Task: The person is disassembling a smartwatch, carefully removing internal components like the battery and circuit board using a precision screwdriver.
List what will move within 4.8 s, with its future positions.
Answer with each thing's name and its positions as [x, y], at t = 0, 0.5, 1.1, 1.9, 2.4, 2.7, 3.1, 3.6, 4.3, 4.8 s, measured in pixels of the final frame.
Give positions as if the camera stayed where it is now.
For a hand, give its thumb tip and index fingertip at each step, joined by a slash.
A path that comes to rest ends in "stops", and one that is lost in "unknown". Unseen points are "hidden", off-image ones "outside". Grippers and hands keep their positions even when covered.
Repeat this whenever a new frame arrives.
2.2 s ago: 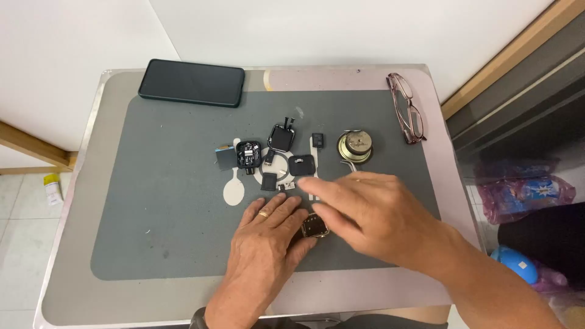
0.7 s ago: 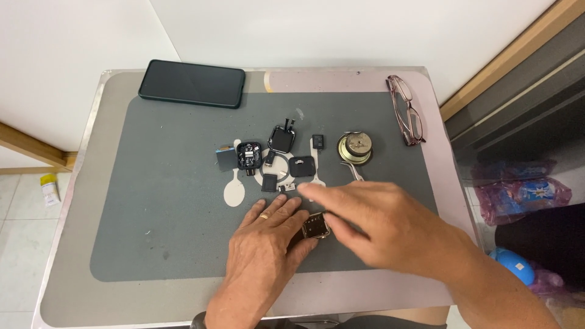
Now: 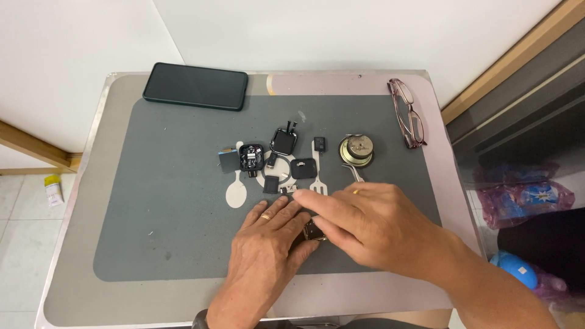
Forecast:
right hand: [320, 209]/[304, 197] [317, 209]/[305, 195] [328, 220]/[295, 209] [318, 209]/[304, 198] [326, 219]/[299, 206] [322, 210]/[305, 199] [327, 217]/[299, 204] [325, 217]/[297, 206] [334, 219]/[297, 201] [321, 213]/[299, 202]

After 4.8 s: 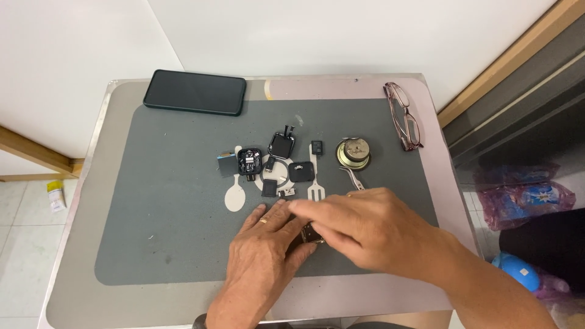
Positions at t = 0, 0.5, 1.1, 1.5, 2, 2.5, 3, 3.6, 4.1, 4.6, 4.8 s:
left hand: [313, 244]/[307, 210] [313, 245]/[305, 216] [314, 246]/[306, 218] [313, 245]/[307, 218] [313, 246]/[305, 217] [311, 245]/[308, 214] [313, 247]/[307, 220] [313, 247]/[310, 213] [313, 247]/[308, 220] stops
right hand: [317, 216]/[295, 206] [320, 208]/[304, 198] [316, 212]/[306, 205] [312, 214]/[306, 204] [321, 208]/[297, 204] [319, 219]/[296, 210] [311, 216]/[305, 203] [328, 219]/[297, 212] [315, 217]/[305, 209] [322, 209]/[300, 207] [319, 223]/[296, 214]

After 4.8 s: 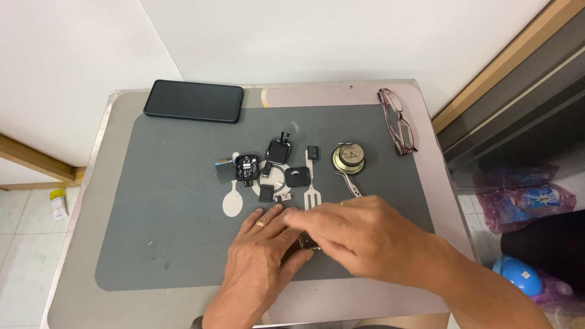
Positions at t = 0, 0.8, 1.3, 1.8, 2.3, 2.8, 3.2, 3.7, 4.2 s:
right hand: [313, 226]/[290, 217] [310, 222]/[296, 213] [312, 215]/[301, 208] [323, 228]/[291, 216] [309, 222]/[297, 213] [313, 216]/[296, 210] [323, 217]/[296, 210] [316, 220]/[294, 214] [316, 217]/[296, 211]

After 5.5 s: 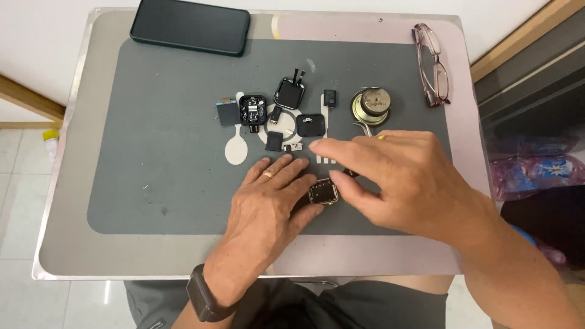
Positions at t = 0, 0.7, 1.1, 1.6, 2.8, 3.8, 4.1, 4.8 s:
black precision screwdriver: [350, 173] hidden hidden [349, 170] [350, 175] [526, 34] [540, 31] [403, 153]
left hand: [321, 206]/[312, 178] [319, 205]/[313, 176] [318, 205]/[317, 171] [319, 206]/[310, 178] [310, 189]/[307, 185] [381, 102]/[348, 119] [378, 93]/[352, 105] [323, 221]/[306, 170]
right hand: [337, 160]/[318, 149] [351, 171]/[305, 163] [332, 179]/[304, 161] [346, 172]/[317, 143] [339, 177]/[335, 141] [517, 17]/outside [525, 16]/outside [376, 149]/[374, 124]

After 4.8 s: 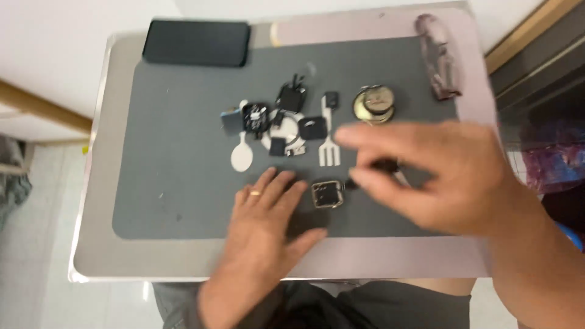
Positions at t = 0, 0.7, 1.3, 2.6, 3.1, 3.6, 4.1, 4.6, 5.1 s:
black precision screwdriver: [380, 167] [337, 183] [335, 184] hidden hidden hidden hidden hidden hidden
gold-rimmed smartwatch case: [327, 194] [320, 203] [320, 204] hidden hidden hidden [307, 195] [314, 194] [313, 193]
left hand: [321, 232]/[302, 182] [324, 218]/[312, 186] [324, 218]/[312, 186] [283, 255]/[265, 266] unknown
right hand: [358, 163]/[347, 142] [319, 178]/[304, 163] [318, 176]/[301, 163] [187, 256]/[160, 243] unknown

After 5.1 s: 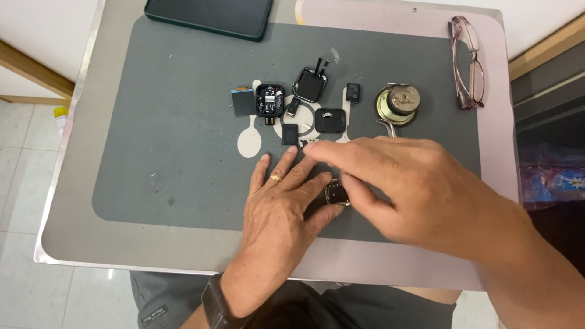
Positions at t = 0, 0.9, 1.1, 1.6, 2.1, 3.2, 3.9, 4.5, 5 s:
black precision screwdriver: hidden hidden hidden hidden [364, 167] [362, 173] [372, 166] [379, 162] [361, 169]
right hand: [349, 169]/[316, 153] [350, 165]/[317, 149] [344, 163]/[323, 149] [346, 168]/[318, 149] [358, 160]/[325, 143] [353, 163]/[322, 146] [354, 159]/[330, 143] [354, 175]/[353, 128] [358, 162]/[341, 137]

